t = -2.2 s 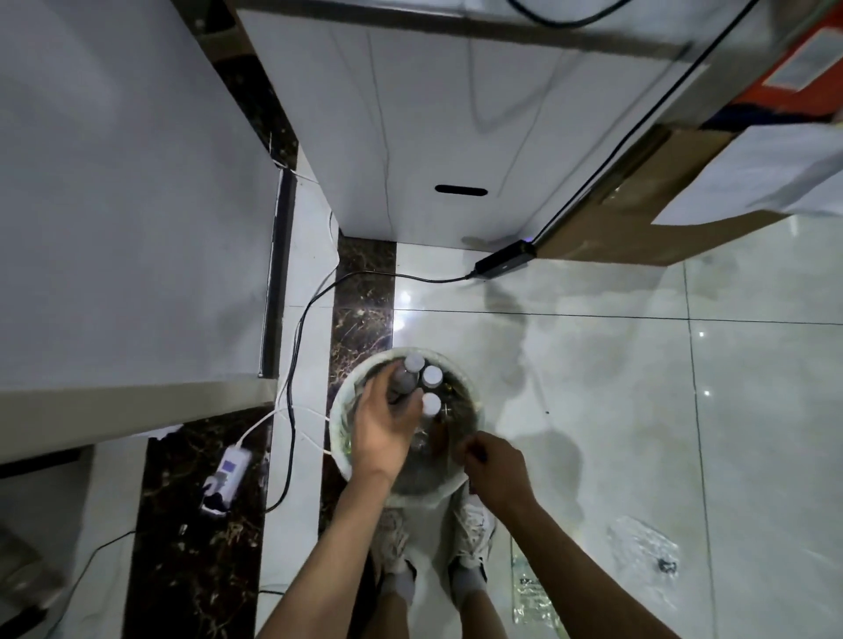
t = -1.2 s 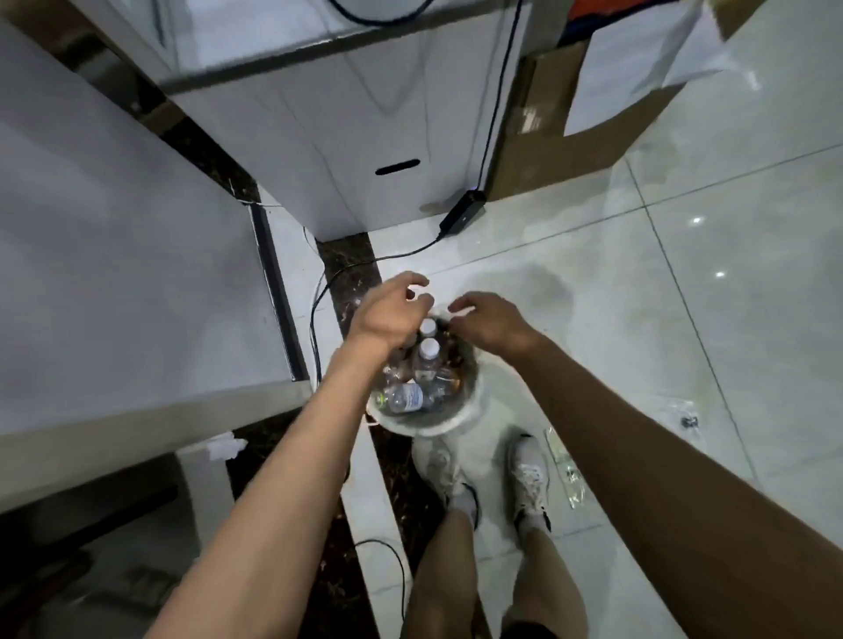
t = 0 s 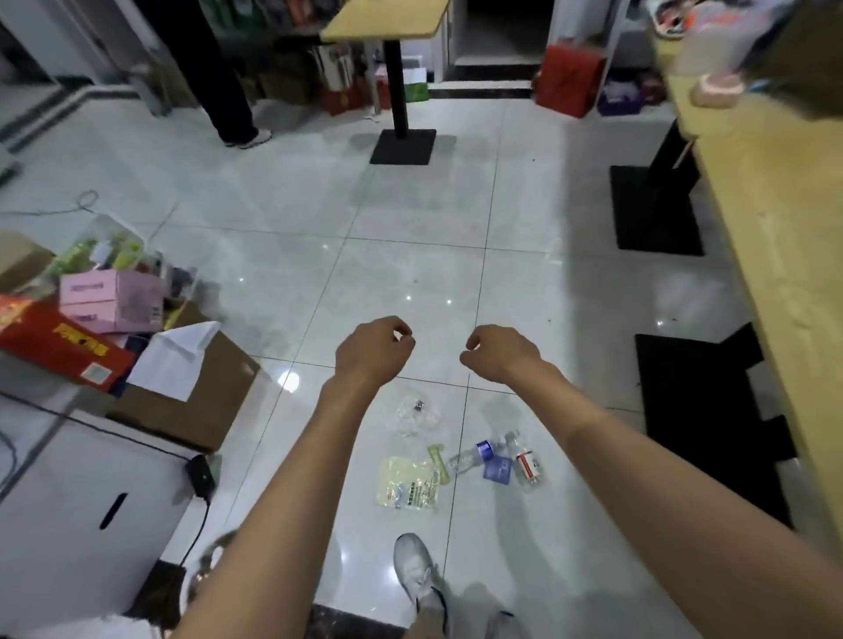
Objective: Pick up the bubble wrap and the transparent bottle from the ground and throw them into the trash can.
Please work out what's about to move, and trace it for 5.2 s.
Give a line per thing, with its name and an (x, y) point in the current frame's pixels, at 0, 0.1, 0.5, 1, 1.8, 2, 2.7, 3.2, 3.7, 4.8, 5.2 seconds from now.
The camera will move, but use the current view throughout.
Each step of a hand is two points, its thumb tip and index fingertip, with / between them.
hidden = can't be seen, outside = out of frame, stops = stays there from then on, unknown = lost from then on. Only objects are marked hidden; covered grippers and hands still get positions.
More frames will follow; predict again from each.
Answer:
clear bubble wrap: (416, 414) (416, 414) (416, 414) (416, 414) (402, 420) (404, 425) (428, 399) (436, 397) (417, 360) (195, 253) (31, 355)
transparent bottle with blue label: (472, 457) (472, 457) (472, 457) (472, 457) (472, 457) (472, 457) (468, 455) (468, 427) (454, 384) (294, 297) (158, 381)
left hand: (405, 335)/(410, 331) (415, 333)/(419, 328) (403, 316)/(406, 310) (419, 382)/(418, 371) (430, 414)/(422, 408) (420, 415)/(422, 409) (430, 399)/(427, 401) (432, 399)/(432, 399) (415, 359)/(409, 361) (191, 250)/(190, 264) (10, 353)/(15, 365)
right hand: (472, 357)/(470, 353) (486, 355)/(484, 350) (467, 332)/(469, 328) (463, 401)/(465, 394) (467, 430)/(463, 419) (464, 437)/(462, 424) (477, 459)/(468, 447) (467, 436)/(473, 425) (452, 394)/(465, 387) (277, 299)/(301, 298) (131, 382)/(170, 373)

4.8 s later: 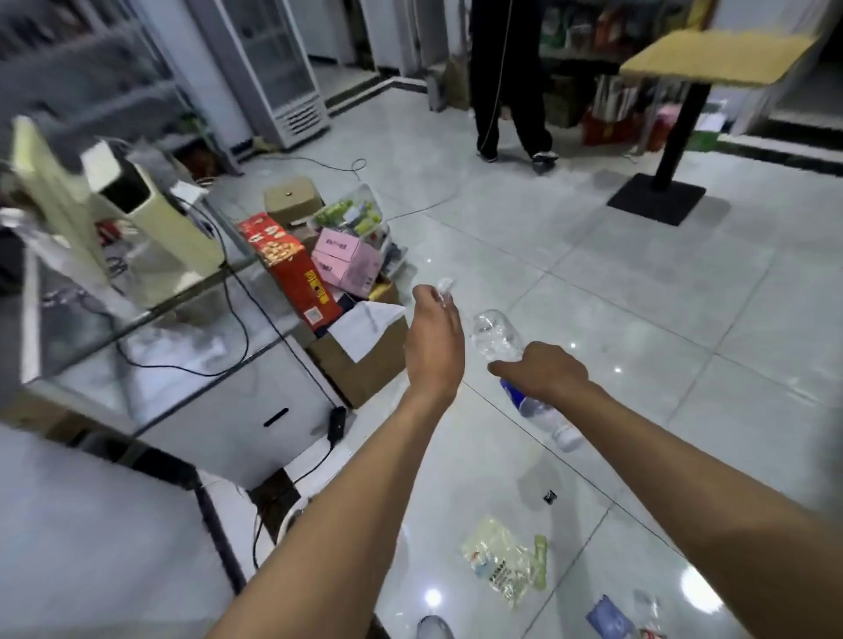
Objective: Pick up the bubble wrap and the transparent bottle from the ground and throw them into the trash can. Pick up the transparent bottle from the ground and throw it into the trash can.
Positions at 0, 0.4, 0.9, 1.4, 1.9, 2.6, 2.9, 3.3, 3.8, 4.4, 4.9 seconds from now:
clear bubble wrap: (444, 289) (283, 320) (241, 370) (288, 469) (323, 499) hidden hidden hidden hidden hidden hidden
transparent bottle with blue label: (516, 375) (376, 390) (317, 417) (351, 471) (361, 495) (358, 523) (354, 532) (350, 540) stops
left hand: (448, 292)/(439, 302) (285, 319)/(283, 327) (231, 365)/(233, 376) (288, 466)/(287, 470) (320, 495)/(317, 492) (298, 495)/(298, 474) (296, 490)/(296, 469) (299, 483)/(301, 464) (271, 418)/(280, 418) (318, 353)/(332, 351) (483, 435)/(501, 428)
right hand: (496, 365)/(520, 375) (346, 379)/(374, 383) (281, 398)/(307, 410) (317, 457)/(338, 460) (328, 487)/(349, 491) (322, 506)/(343, 511) (323, 512)/(340, 511) (314, 495)/(325, 494) (303, 424)/(314, 427) (367, 362)/(373, 362) (550, 519)/(554, 507)

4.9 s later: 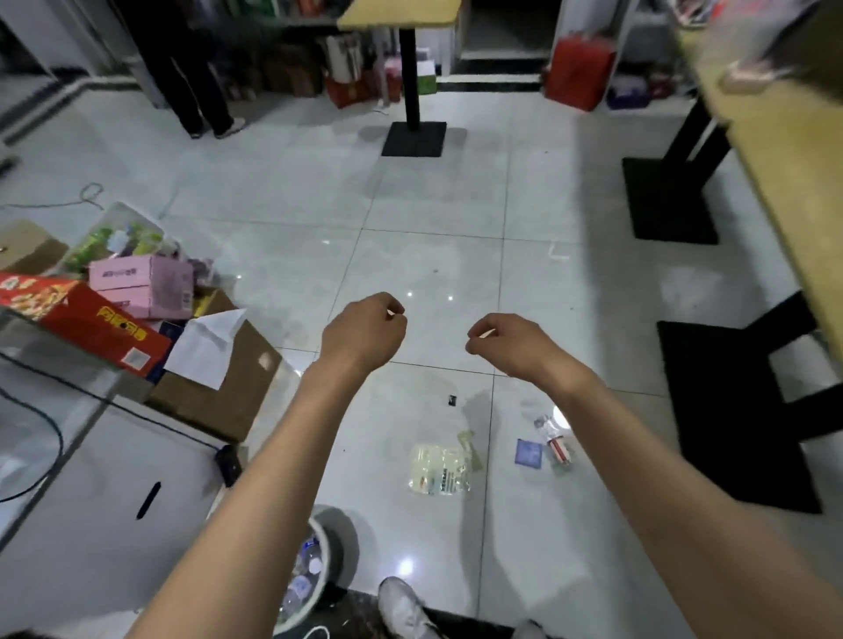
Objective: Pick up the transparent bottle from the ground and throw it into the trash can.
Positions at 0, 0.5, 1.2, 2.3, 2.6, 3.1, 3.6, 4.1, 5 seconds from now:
transparent bottle with red label: (555, 444) (555, 444) (555, 444) (547, 432) (549, 429) (547, 428) (540, 407) (544, 303) (450, 85)
small black wrapper: (452, 399) (452, 399) (452, 399) (468, 391) (470, 394) (469, 399) (486, 382) (478, 269) (317, 31)
left hand: (392, 312)/(402, 305) (524, 305)/(529, 295) (529, 284)/(533, 276) (463, 403)/(468, 391) (462, 404)/(469, 394) (466, 401)/(474, 399) (490, 383)/(490, 379) (477, 272)/(490, 267) (325, 22)/(330, 18)
right hand: (469, 343)/(467, 338) (594, 346)/(589, 344) (577, 321)/(580, 315) (539, 438)/(549, 415) (542, 437)/(551, 414) (543, 436)/(550, 413) (536, 411)/(545, 387) (535, 298)/(548, 266) (424, 77)/(428, 5)

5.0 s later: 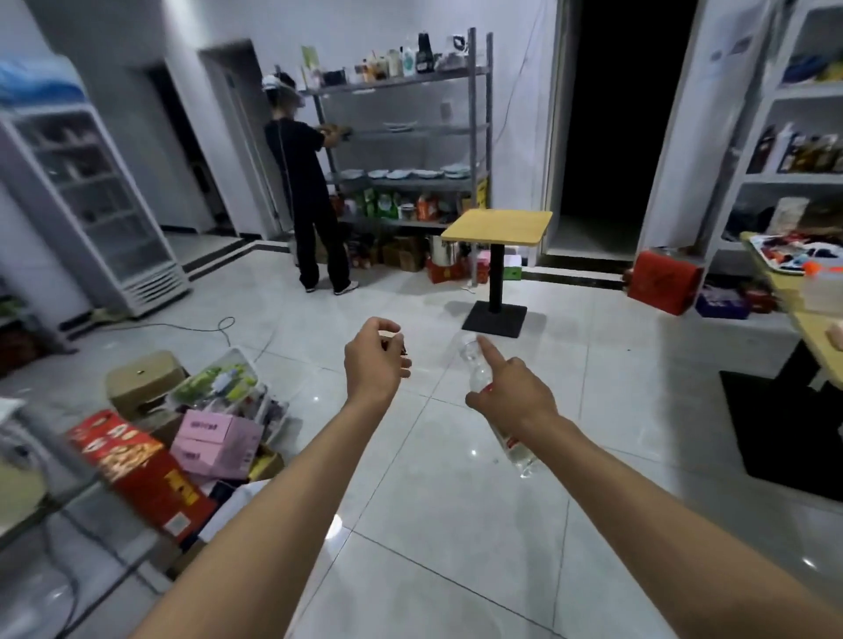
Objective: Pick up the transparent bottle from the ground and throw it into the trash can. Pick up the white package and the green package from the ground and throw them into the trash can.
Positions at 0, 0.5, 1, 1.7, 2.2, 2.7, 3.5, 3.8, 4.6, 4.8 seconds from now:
transparent bottle with red label: (493, 406) (259, 464) outside outside outside outside outside outside stops
small black wrapper: (387, 339) (93, 461) outside outside outside hidden hidden hidden hidden hidden
left hand: (393, 340)/(397, 337) (98, 447)/(102, 444) outside outside outside outside outside outside outside outside
right hand: (471, 391)/(484, 330) (212, 459)/(221, 386) outside outside outside outside outside outside outside (140, 614)/(152, 606)

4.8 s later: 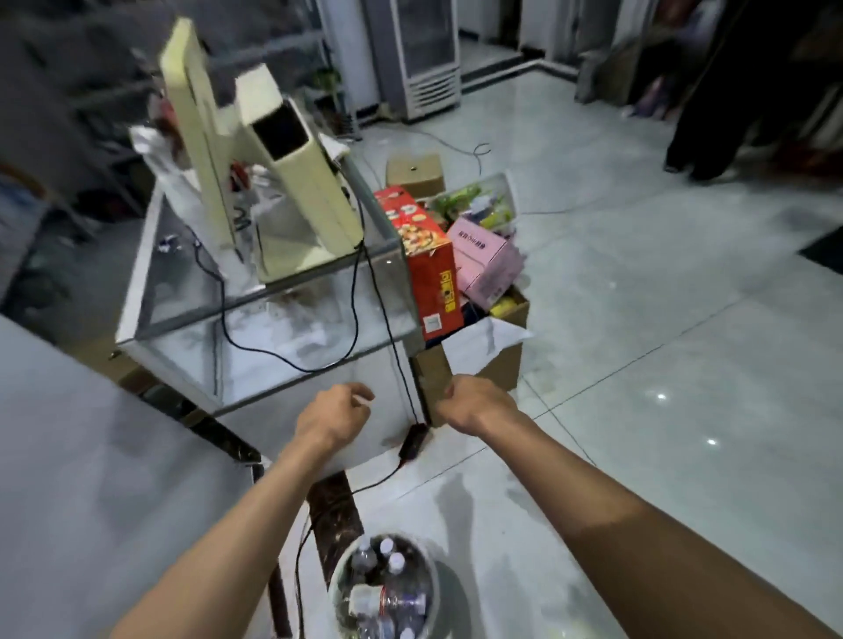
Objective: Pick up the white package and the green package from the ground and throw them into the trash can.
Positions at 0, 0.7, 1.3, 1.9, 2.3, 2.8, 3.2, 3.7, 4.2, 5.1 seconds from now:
white printed package: outside outside outside outside outside outside outside outside outside (364, 578)
narrow green package: outside outside outside outside outside outside outside outside outside (407, 576)
left hand: (362, 407)/(375, 399) outside outside outside outside outside outside outside outside (383, 622)/(376, 575)
right hand: (442, 405)/(447, 401) outside outside outside outside outside outside outside outside (415, 594)/(414, 588)

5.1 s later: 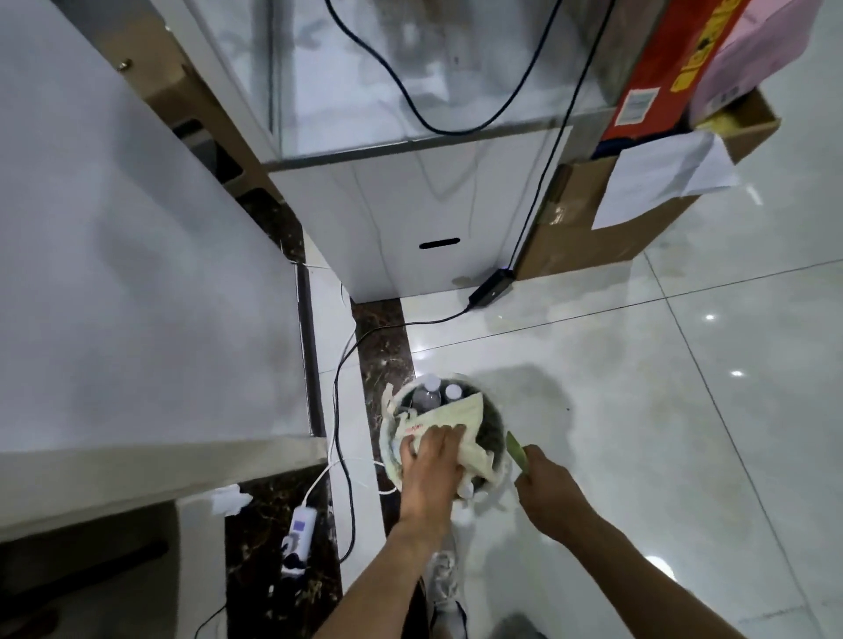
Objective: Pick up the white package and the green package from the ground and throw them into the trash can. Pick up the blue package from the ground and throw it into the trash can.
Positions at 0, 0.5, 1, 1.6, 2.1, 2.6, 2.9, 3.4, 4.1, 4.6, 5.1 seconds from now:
white printed package: (448, 432) (436, 438) (437, 431) (483, 495) (483, 495) (483, 495) hidden hidden hidden hidden hidden
narrow green package: (516, 452) (497, 430) (489, 429) (522, 441) hidden hidden hidden hidden hidden hidden hidden
left hand: (463, 484)/(461, 432) (468, 475)/(441, 435) (459, 441)/(443, 407) (536, 372)/(531, 350) outside unknown
right hand: (526, 476)/(522, 467) (503, 445)/(501, 449) (489, 438)/(490, 427) (582, 411)/(580, 389) outside unknown

